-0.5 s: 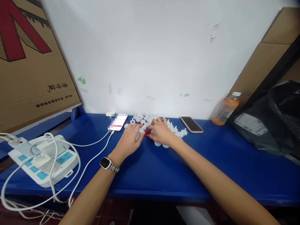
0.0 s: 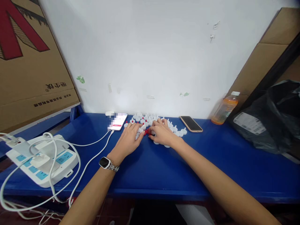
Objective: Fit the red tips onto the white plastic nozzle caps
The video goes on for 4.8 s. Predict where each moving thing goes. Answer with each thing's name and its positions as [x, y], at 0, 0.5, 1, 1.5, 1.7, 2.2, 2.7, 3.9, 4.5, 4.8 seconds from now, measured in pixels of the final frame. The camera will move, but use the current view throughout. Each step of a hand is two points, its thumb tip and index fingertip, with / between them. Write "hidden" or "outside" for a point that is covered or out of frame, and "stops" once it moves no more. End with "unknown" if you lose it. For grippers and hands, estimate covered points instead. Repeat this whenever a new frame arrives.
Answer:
white nozzle cap: [141, 130] [141, 131] [144, 132] [147, 132] [147, 131] [143, 118] [137, 123] hidden hidden hidden
left hand: [144, 132]/[144, 127] [144, 133]/[144, 128] [147, 135]/[148, 128] [150, 137]/[151, 129] [150, 136]/[150, 121] [140, 127]/[134, 114] [137, 132]/[133, 133] [141, 131]/[141, 126] [145, 132]/[145, 127] [147, 133]/[147, 127]
right hand: [149, 136]/[151, 134] [151, 133]/[152, 133] [149, 126]/[152, 127] [150, 127]/[153, 128] [151, 125]/[153, 128] [145, 113]/[148, 116] [139, 120]/[138, 121] [145, 135]/[146, 134] [149, 123]/[150, 125] [149, 125]/[150, 127]

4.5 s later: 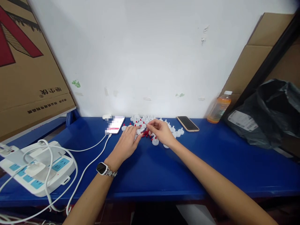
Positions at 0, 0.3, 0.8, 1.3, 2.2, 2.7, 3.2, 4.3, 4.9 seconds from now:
white nozzle cap: [139, 131] [141, 132] [143, 132] [144, 131] [150, 133] [150, 133] [150, 133] hidden hidden
white nozzle cap: hidden hidden hidden hidden [151, 126] [144, 132] [141, 133] stops
small red tip: [147, 126] [146, 128] [147, 128] [148, 127] [150, 131] [150, 131] [150, 131] hidden hidden
left hand: [142, 135]/[143, 129] [144, 135]/[145, 129] [146, 135]/[145, 130] [145, 134]/[145, 124] [145, 133]/[145, 135] [146, 136]/[146, 130] [145, 135]/[145, 130] stops
right hand: [146, 125]/[147, 127] [146, 127]/[147, 129] [147, 126]/[150, 129] [148, 125]/[153, 129] [152, 124]/[153, 125] [148, 127]/[147, 130] [158, 133]/[158, 132] [152, 123]/[152, 124] [151, 122]/[150, 124]

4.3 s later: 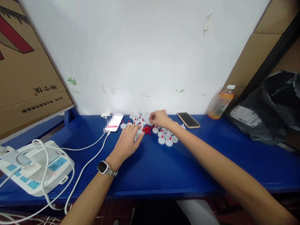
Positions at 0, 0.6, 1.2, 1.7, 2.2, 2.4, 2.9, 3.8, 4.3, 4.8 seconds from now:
white nozzle cap: [140, 131] [140, 132] [140, 131] [140, 132] [141, 132] [142, 131] [142, 130] [139, 119] [131, 120] hidden
left hand: [143, 134]/[143, 129] [144, 134]/[142, 129] [143, 134]/[142, 129] [143, 134]/[142, 130] [145, 135]/[144, 129] [146, 135]/[146, 131] [145, 135]/[144, 123] [138, 129]/[133, 115] [132, 131]/[132, 134] [133, 131]/[132, 135]
right hand: [151, 120]/[151, 122] [150, 119]/[149, 121] [149, 127]/[150, 126] [149, 129]/[149, 128] [146, 121]/[147, 121] [144, 123]/[146, 125] [145, 124]/[148, 129] [140, 116]/[144, 117] [130, 118]/[130, 118] [135, 116]/[133, 117]

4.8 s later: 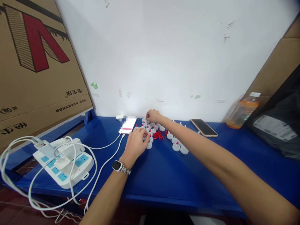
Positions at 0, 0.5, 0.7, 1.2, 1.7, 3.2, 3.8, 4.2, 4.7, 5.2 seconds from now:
white nozzle cap: [147, 121] [154, 132] [153, 133] [151, 133] [157, 135] [143, 124] hidden hidden hidden hidden
white nozzle cap: hidden hidden hidden hidden hidden hidden [147, 118] [157, 135] stops
left hand: [149, 135]/[148, 138] [156, 136]/[157, 127] [155, 135]/[155, 130] [154, 135]/[154, 130] [161, 139]/[161, 134] [145, 132]/[144, 136] [148, 131]/[146, 128] [160, 138]/[160, 131] stops
right hand: [149, 119]/[147, 120] [157, 128]/[157, 129] [160, 130]/[157, 130] [158, 135]/[157, 135] [160, 131]/[165, 132] [142, 118]/[143, 119] [149, 114]/[149, 115] [166, 131]/[165, 134] [165, 134]/[165, 137] [163, 127]/[165, 130]

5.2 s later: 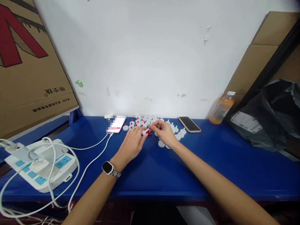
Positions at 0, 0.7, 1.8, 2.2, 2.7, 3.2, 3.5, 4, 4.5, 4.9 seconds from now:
white nozzle cap: [144, 132] [141, 126] hidden hidden hidden hidden hidden hidden hidden hidden
white nozzle cap: hidden hidden hidden [139, 121] [142, 127] [143, 132] [143, 133] [145, 132] [154, 124] [164, 114]
small red tip: [149, 128] [144, 123] hidden hidden hidden hidden hidden hidden hidden hidden
small red tip: hidden hidden hidden hidden hidden hidden [151, 131] [151, 129] [158, 122] [163, 109]
left hand: [147, 135]/[147, 130] [144, 132]/[140, 119] [139, 133]/[137, 134] [139, 133]/[137, 135] [142, 133]/[145, 121] [144, 137]/[146, 129] [146, 137]/[146, 130] [148, 135]/[148, 129] [157, 127]/[156, 122] [153, 122]/[151, 123]
right hand: [148, 125]/[151, 128] [143, 123]/[146, 122] [137, 118]/[140, 115] [139, 118]/[142, 116] [145, 129]/[146, 132] [152, 133]/[152, 134] [152, 132]/[152, 134] [150, 129]/[151, 130] [159, 120]/[162, 123] [164, 109]/[163, 110]

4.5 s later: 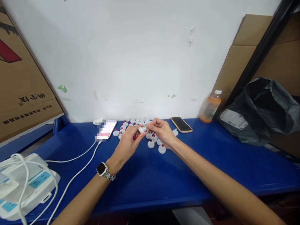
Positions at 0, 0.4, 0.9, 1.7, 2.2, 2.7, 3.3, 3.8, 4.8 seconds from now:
white nozzle cap: [142, 129] [155, 116] [149, 118] hidden hidden hidden hidden hidden hidden
white nozzle cap: hidden hidden hidden hidden hidden [129, 121] [129, 131] [129, 134] [134, 138]
small red tip: [146, 127] [154, 112] hidden hidden hidden hidden hidden hidden hidden
left hand: [146, 132]/[145, 127] [143, 126]/[142, 127] [134, 131]/[134, 133] [131, 133]/[131, 136] [131, 133]/[131, 136] [127, 126]/[124, 122] [129, 125]/[132, 128] [135, 132]/[133, 133] [139, 140]/[142, 136]
right hand: [147, 125]/[151, 128] [155, 112]/[155, 112] [148, 115]/[148, 115] [130, 120]/[131, 116] [123, 122]/[126, 117] [130, 122]/[136, 121] [141, 140]/[142, 140] [140, 138]/[140, 140] [137, 133]/[141, 134]

